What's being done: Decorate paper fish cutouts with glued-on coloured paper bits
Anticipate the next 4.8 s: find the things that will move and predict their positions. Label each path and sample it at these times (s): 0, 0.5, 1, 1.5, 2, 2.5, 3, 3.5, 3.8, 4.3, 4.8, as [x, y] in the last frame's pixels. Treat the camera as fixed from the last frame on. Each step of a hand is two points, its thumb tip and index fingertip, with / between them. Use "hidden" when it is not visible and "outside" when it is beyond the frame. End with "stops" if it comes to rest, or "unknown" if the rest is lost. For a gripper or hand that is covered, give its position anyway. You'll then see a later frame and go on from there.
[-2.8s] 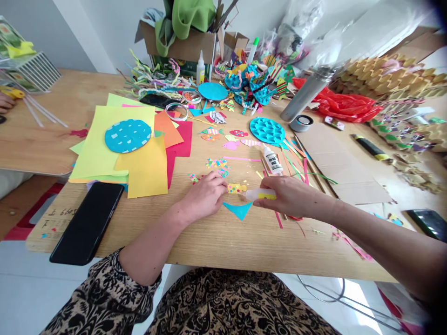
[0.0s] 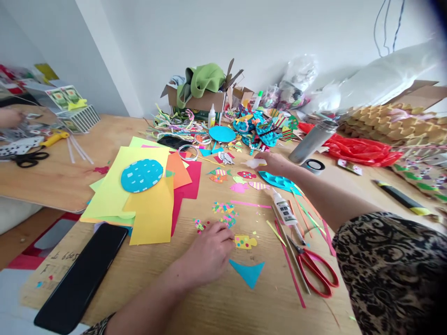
thin wooden stick: [296, 261] [296, 261] [296, 261] [296, 261] [296, 261] [296, 261] [292, 252] [297, 235] [323, 243] [313, 208] [287, 209]
left hand: [227, 251]/[238, 251] [227, 252]/[238, 251] [227, 252]/[238, 251] [227, 252]/[236, 251] [227, 250]/[238, 249] [228, 248]/[238, 250] [224, 242]/[235, 247] [215, 229]/[227, 233] [210, 223]/[221, 224] [204, 217]/[216, 217] [206, 216]/[216, 214]
right hand: [256, 168]/[254, 161] [252, 167]/[248, 159] [253, 166]/[246, 156] [256, 165]/[246, 156] [259, 164]/[245, 155] [320, 208]/[316, 208] [292, 246]/[295, 253] [300, 253]/[300, 253] [305, 220]/[297, 213] [314, 201]/[305, 208] [296, 201]/[289, 206]

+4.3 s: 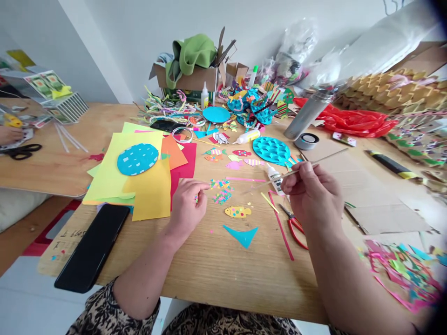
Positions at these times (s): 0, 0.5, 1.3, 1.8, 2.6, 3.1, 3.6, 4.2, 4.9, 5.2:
thin wooden stick: [300, 169] [277, 175] [256, 229] [296, 187] [233, 208] [227, 211] [275, 186] [267, 191] stops
left hand: [199, 191]/[211, 189] [201, 189]/[211, 186] [193, 184]/[200, 178] [194, 185]/[201, 178] [205, 196]/[216, 183] [204, 196]/[216, 185] [204, 200]/[221, 188] [212, 213]/[231, 206] [215, 216]/[234, 210] [215, 216]/[234, 210]
right hand: [301, 162]/[293, 171] [285, 164]/[278, 171] [242, 237]/[240, 245] [270, 186]/[261, 196] [219, 218]/[223, 229] [213, 222]/[217, 231] [258, 190]/[255, 201] [254, 194]/[253, 202] [252, 199]/[253, 208] [251, 199]/[252, 208]

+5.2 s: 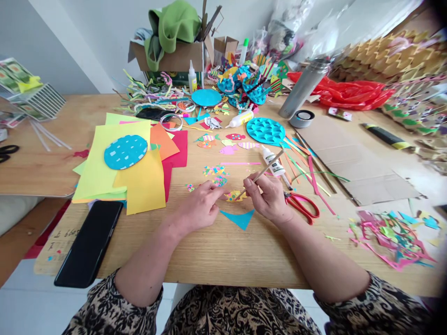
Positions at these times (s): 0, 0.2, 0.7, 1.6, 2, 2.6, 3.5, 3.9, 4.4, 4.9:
thin wooden stick: [260, 174] [260, 174] [258, 174] [255, 174] [256, 172] [261, 168] [259, 168] [259, 168] [265, 165] [282, 160]
left hand: [211, 203]/[229, 195] [211, 202]/[229, 197] [211, 203]/[229, 196] [211, 203]/[228, 197] [211, 203]/[229, 197] [210, 203]/[229, 198] [226, 204]/[233, 204] [226, 204]/[233, 203] [226, 204]/[233, 203] [210, 196]/[226, 187]
right hand: [245, 182]/[247, 191] [245, 182]/[247, 191] [244, 181]/[246, 192] [243, 181]/[246, 191] [243, 178]/[247, 189] [247, 173]/[250, 186] [246, 173]/[249, 185] [247, 172]/[250, 184] [254, 164]/[254, 178] [271, 157]/[266, 172]

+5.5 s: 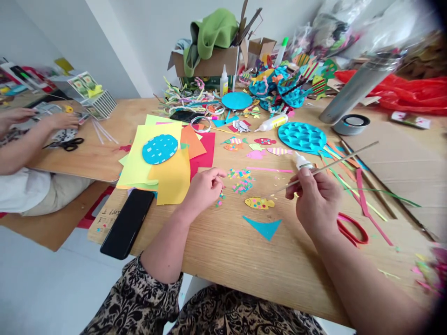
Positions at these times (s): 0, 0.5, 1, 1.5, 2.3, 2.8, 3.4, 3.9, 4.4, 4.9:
thin wooden stick: [320, 169] [267, 158] [249, 172] [241, 177] [244, 176] [247, 175] [241, 178] [259, 171] [239, 177] [237, 179]
left hand: [215, 183]/[226, 179] [211, 179]/[220, 173] [209, 176]/[217, 168] stops
right hand: [299, 169]/[291, 183] [250, 165]/[247, 175] [233, 180]/[232, 189] [228, 186]/[227, 191] [230, 184]/[229, 190] [232, 183]/[231, 191] [227, 187]/[226, 192] [244, 175]/[242, 186] [226, 186]/[226, 192] [227, 186]/[225, 192]

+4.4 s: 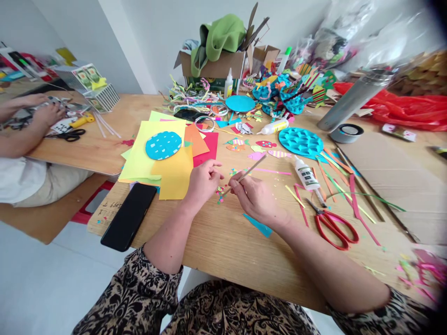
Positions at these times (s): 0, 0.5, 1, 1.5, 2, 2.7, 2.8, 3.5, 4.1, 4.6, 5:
thin wooden stick: [243, 175] [242, 177] [299, 173] [262, 176] [246, 176] [273, 170] [272, 172] [255, 178] [281, 170] [313, 188] [309, 190]
left hand: [215, 173]/[223, 165] [214, 173]/[223, 165] [218, 178]/[228, 170] [219, 178]/[229, 170] [219, 177]/[229, 169] [217, 178]/[229, 170] [218, 178]/[229, 170] [218, 177]/[229, 169] [219, 179]/[230, 171] [239, 202]/[257, 204] [241, 205]/[257, 206]
right hand: [231, 183]/[230, 189] [231, 183]/[229, 189] [277, 175]/[271, 185] [247, 182]/[245, 190] [236, 183]/[235, 190] [254, 174]/[250, 186] [252, 177]/[249, 188] [241, 184]/[238, 192] [270, 167]/[262, 179] [295, 185]/[284, 193] [289, 189]/[280, 195]

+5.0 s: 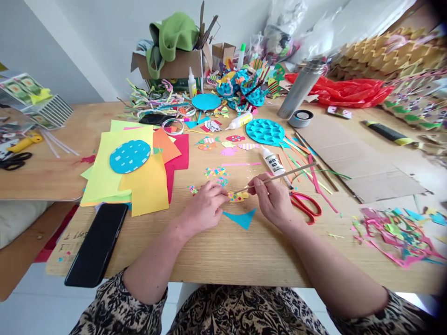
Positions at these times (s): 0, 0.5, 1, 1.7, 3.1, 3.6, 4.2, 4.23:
thin wooden stick: [272, 178] [271, 178] [271, 178] [271, 178] [271, 178] [270, 178] [293, 179] [290, 177]
right hand: [256, 180]/[250, 187] [254, 182]/[248, 189] [254, 182]/[248, 190] [254, 181]/[249, 187] [254, 181]/[248, 187] [254, 181]/[247, 187] [268, 174]/[260, 171] [267, 174]/[259, 170]

